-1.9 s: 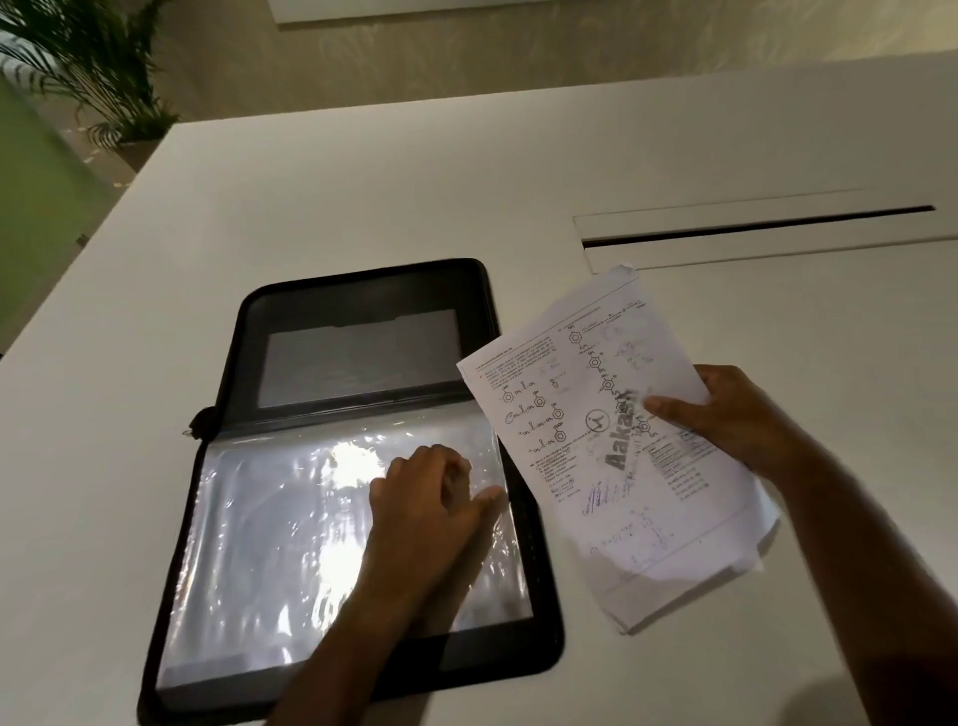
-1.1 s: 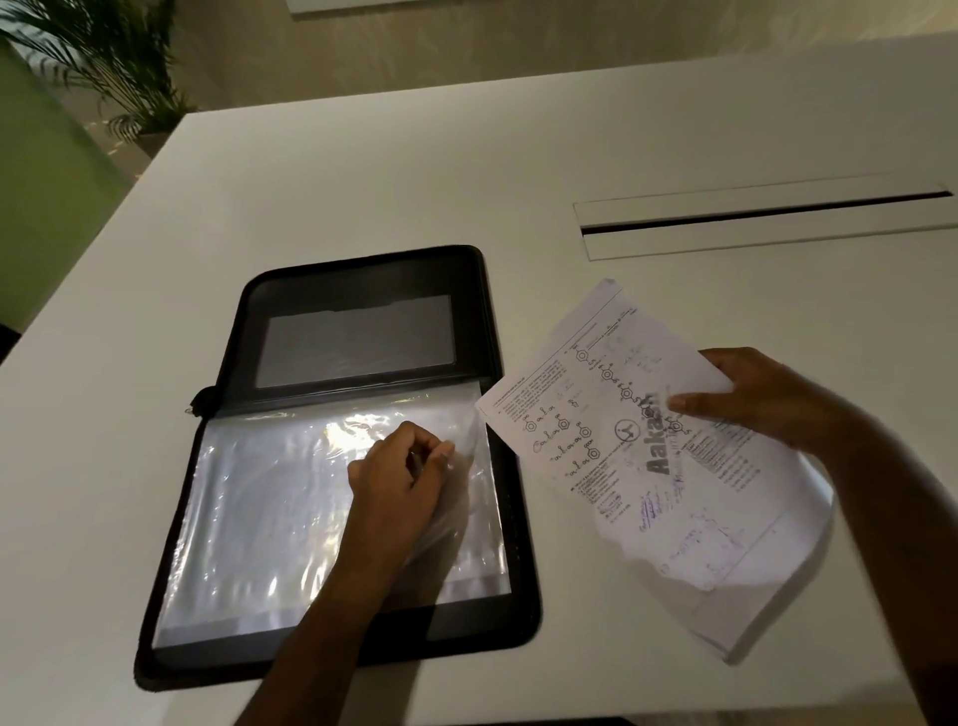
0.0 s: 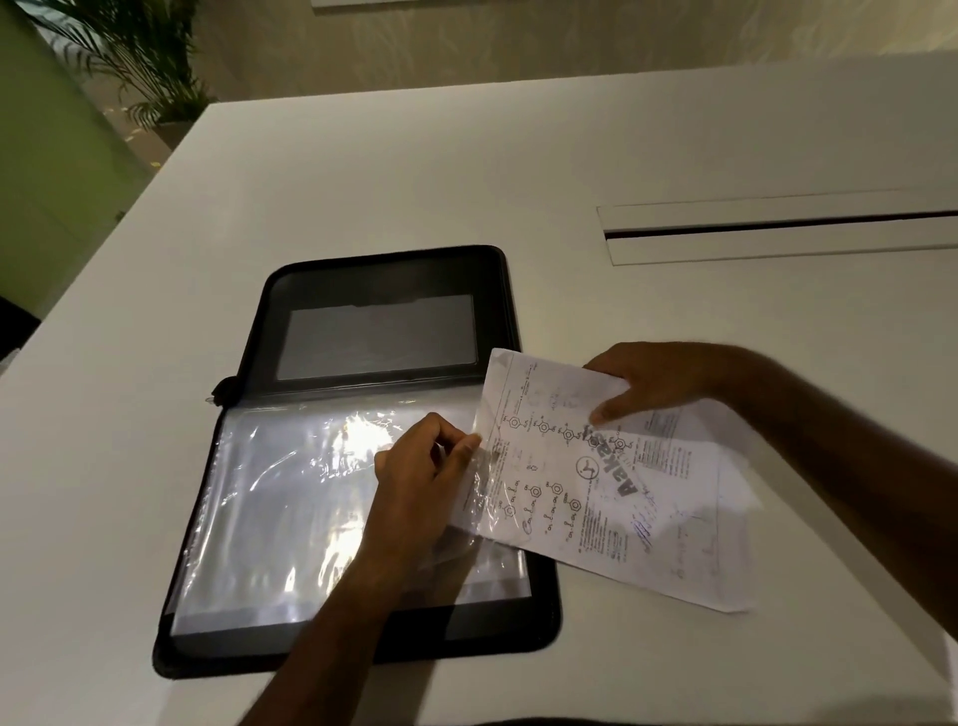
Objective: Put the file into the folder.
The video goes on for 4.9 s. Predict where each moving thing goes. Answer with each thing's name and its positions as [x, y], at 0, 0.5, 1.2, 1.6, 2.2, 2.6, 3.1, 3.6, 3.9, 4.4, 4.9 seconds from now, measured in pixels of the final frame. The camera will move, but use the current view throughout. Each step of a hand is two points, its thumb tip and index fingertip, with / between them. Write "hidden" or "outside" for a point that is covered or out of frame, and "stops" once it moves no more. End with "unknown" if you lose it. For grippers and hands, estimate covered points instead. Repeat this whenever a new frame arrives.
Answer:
printed white paper sheets: [617, 476] [609, 496] [592, 474] [580, 462] [580, 474] [582, 475] [584, 480] [588, 482] [586, 483] [544, 480] [468, 489]
left hand: [477, 434]/[464, 454] [469, 428]/[464, 446] [484, 420]/[467, 443] [491, 425]/[472, 435] [489, 456]/[474, 465] [487, 459]/[472, 472] [490, 466]/[472, 481] [489, 464]/[473, 479] [494, 465]/[472, 477] [488, 455]/[469, 474] [496, 456]/[473, 467]
right hand: [587, 420]/[580, 405] [565, 417]/[541, 401] [503, 416]/[500, 393] [493, 377]/[499, 374] [501, 396]/[503, 368] [535, 390]/[558, 379] [653, 346]/[666, 362] [671, 436]/[675, 418] [669, 448]/[670, 412] [623, 443]/[624, 412] [549, 443]/[552, 407]

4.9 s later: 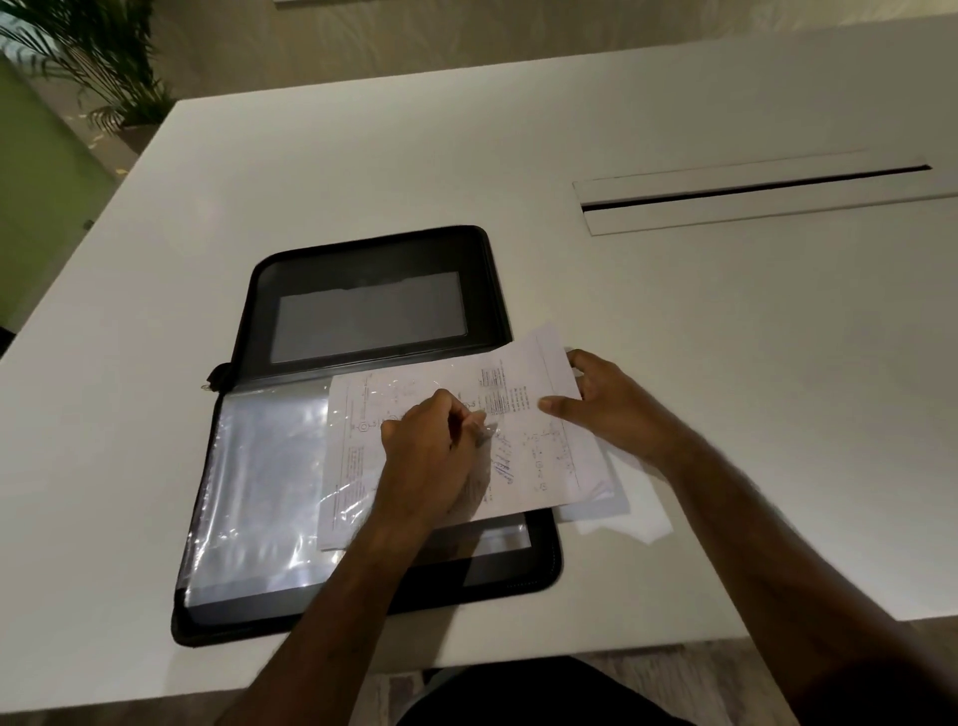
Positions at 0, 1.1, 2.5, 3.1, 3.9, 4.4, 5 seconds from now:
printed white paper sheets: [467, 443] [393, 451] [345, 452] stops
maroon and black zip folder: [370, 425] [370, 425] [370, 425] [370, 425] [370, 425] [378, 419] [374, 373]
left hand: [491, 413]/[470, 426] [475, 414]/[468, 416] [457, 419]/[447, 424] [335, 425]/[303, 381] [246, 355]/[229, 339] [230, 326]/[229, 342] [230, 291]/[226, 279]
right hand: [541, 399]/[541, 367] [513, 412]/[509, 408] [515, 384]/[507, 385] [388, 454]/[424, 375] [477, 318]/[513, 303] [478, 289]/[484, 308] [490, 255]/[493, 244]

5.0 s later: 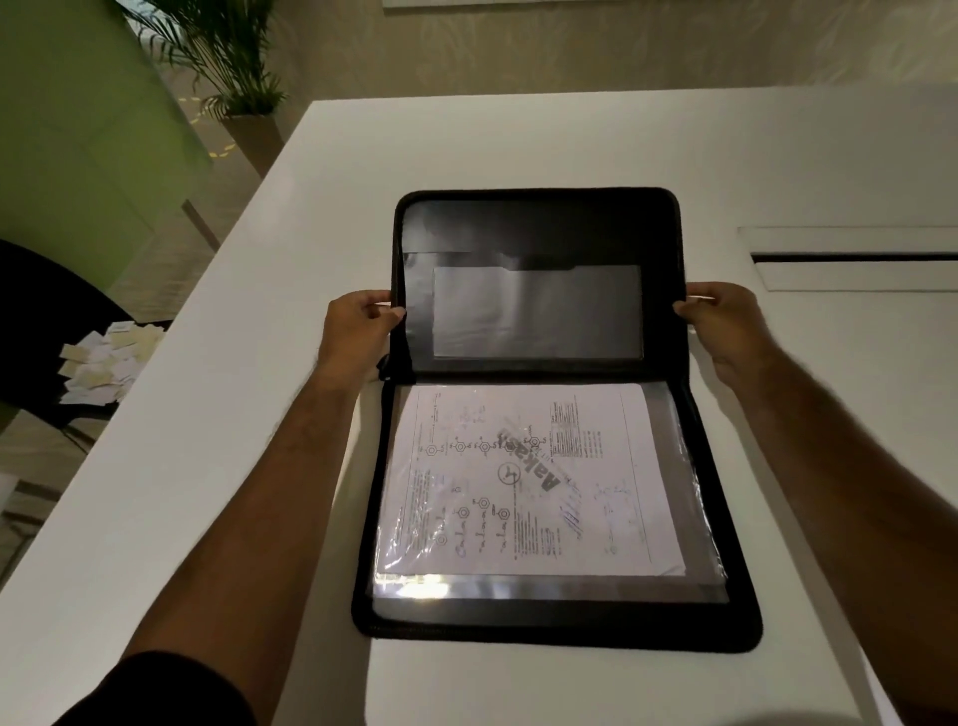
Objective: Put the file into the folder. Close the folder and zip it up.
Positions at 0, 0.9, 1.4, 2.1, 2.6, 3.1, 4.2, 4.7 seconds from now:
maroon and black zip folder: [545, 419] [559, 453] [556, 474] [562, 481] [563, 476] [543, 473] [565, 462] [564, 465]
left hand: [398, 312]/[392, 298] [382, 368]/[378, 354] [379, 441]/[389, 436] [493, 365]/[492, 348] [521, 377]/[504, 361] [474, 390]/[458, 381] [410, 486]/[431, 483] [361, 605]/[406, 581]
right hand: [676, 306]/[674, 292] [757, 342]/[733, 340] [719, 402]/[703, 413] [596, 539]/[603, 589] [582, 580]/[573, 611] [632, 521]/[629, 542] [604, 470]/[619, 474] [410, 637]/[424, 624]

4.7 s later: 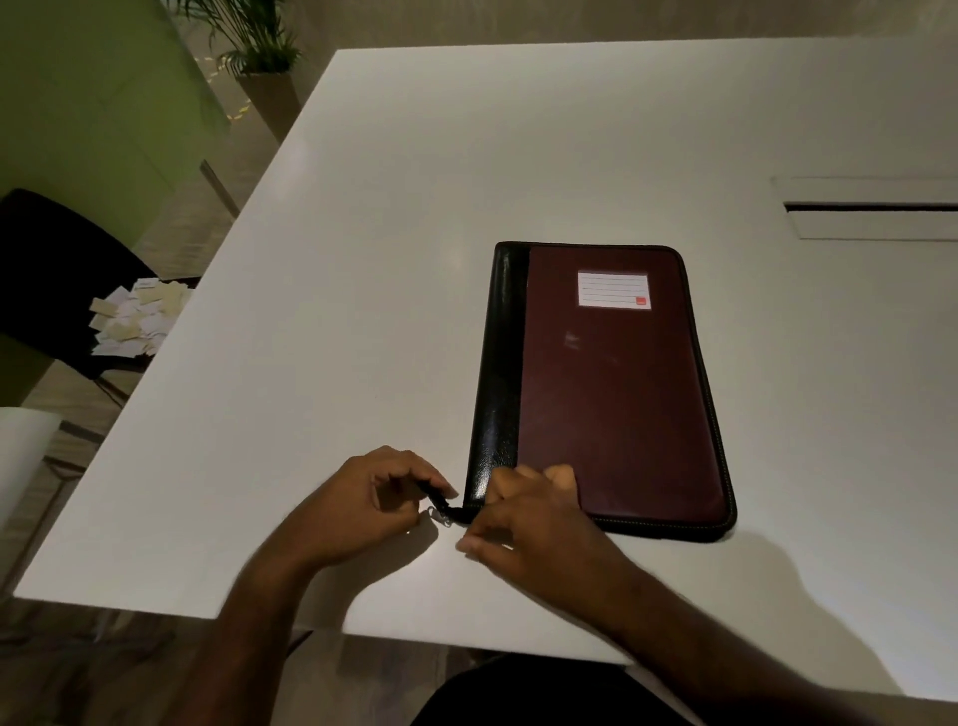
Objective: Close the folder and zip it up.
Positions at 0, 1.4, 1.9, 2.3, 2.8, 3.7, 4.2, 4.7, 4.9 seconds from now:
left hand: [406, 507]/[448, 487] [425, 504]/[432, 501] [423, 501]/[433, 500] [424, 499]/[432, 499] [420, 501]/[433, 497] [709, 555]/[713, 504] [708, 520]/[706, 513] [696, 517]/[699, 520] [706, 515]/[694, 521]
right hand: [453, 533]/[464, 528] [510, 536]/[526, 548] [577, 538]/[594, 549] [639, 551]/[655, 565] [727, 554]/[743, 567] [738, 539]/[746, 545] [748, 528]/[748, 533] [751, 478]/[755, 485] [744, 452]/[753, 462]

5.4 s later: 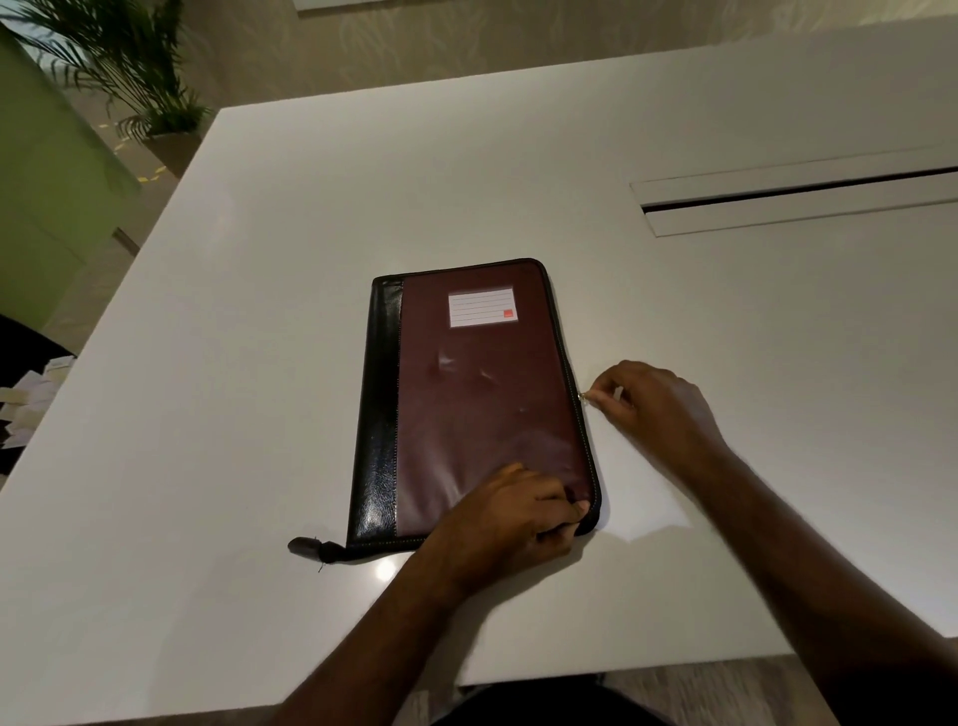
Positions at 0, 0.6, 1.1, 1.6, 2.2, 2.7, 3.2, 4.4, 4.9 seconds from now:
left hand: [571, 508]/[572, 509] [574, 502]/[569, 508] [575, 498]/[568, 510] [578, 517]/[580, 500] [537, 265]/[526, 253] [561, 259]/[544, 263] [541, 256]/[532, 256] [423, 262]/[416, 266] [376, 274]/[366, 272]
right hand: [586, 394]/[601, 403] [570, 331]/[581, 340] [563, 283]/[567, 290] [552, 264]/[556, 268] [551, 262]/[553, 267] [566, 261]/[556, 259] [532, 288]/[553, 311] [534, 290]/[559, 295] [535, 290]/[556, 299]

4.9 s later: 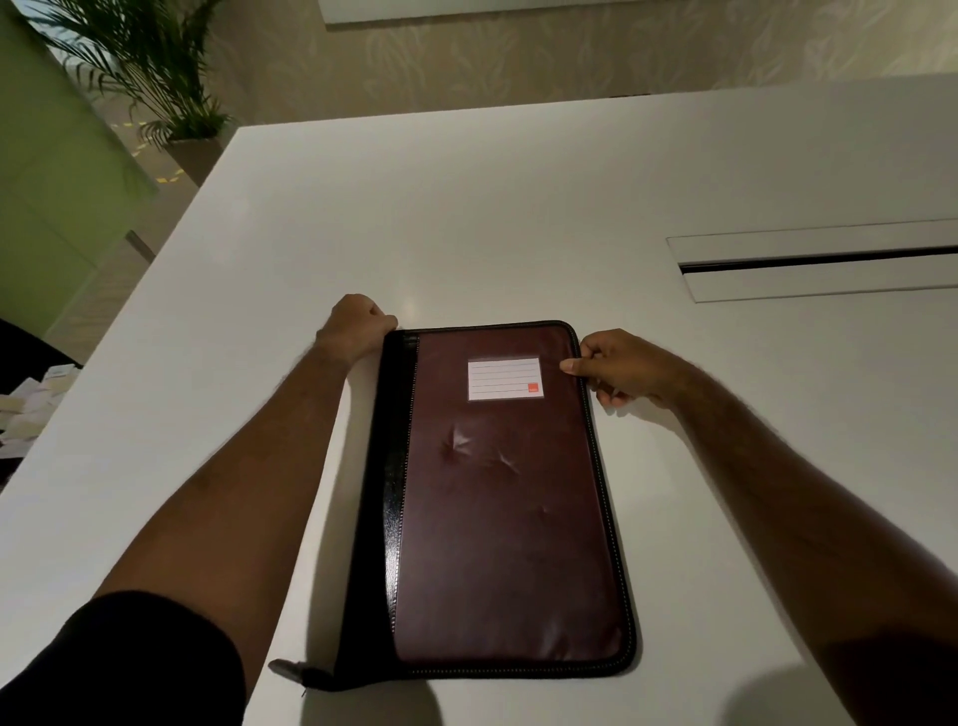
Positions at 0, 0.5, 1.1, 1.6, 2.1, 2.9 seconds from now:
maroon and black zip folder: [485, 494] [489, 491] [487, 495] [492, 498] [429, 483] [233, 503]
left hand: [388, 328]/[378, 328] [387, 357]/[374, 372] [386, 454]/[378, 453] [389, 456]/[382, 454] [321, 439]/[317, 433] [121, 462]/[122, 449]
right hand: [563, 362]/[586, 373] [569, 384]/[590, 388] [588, 464]/[589, 475] [598, 483]/[593, 470] [548, 469]/[552, 448] [339, 509]/[353, 479]

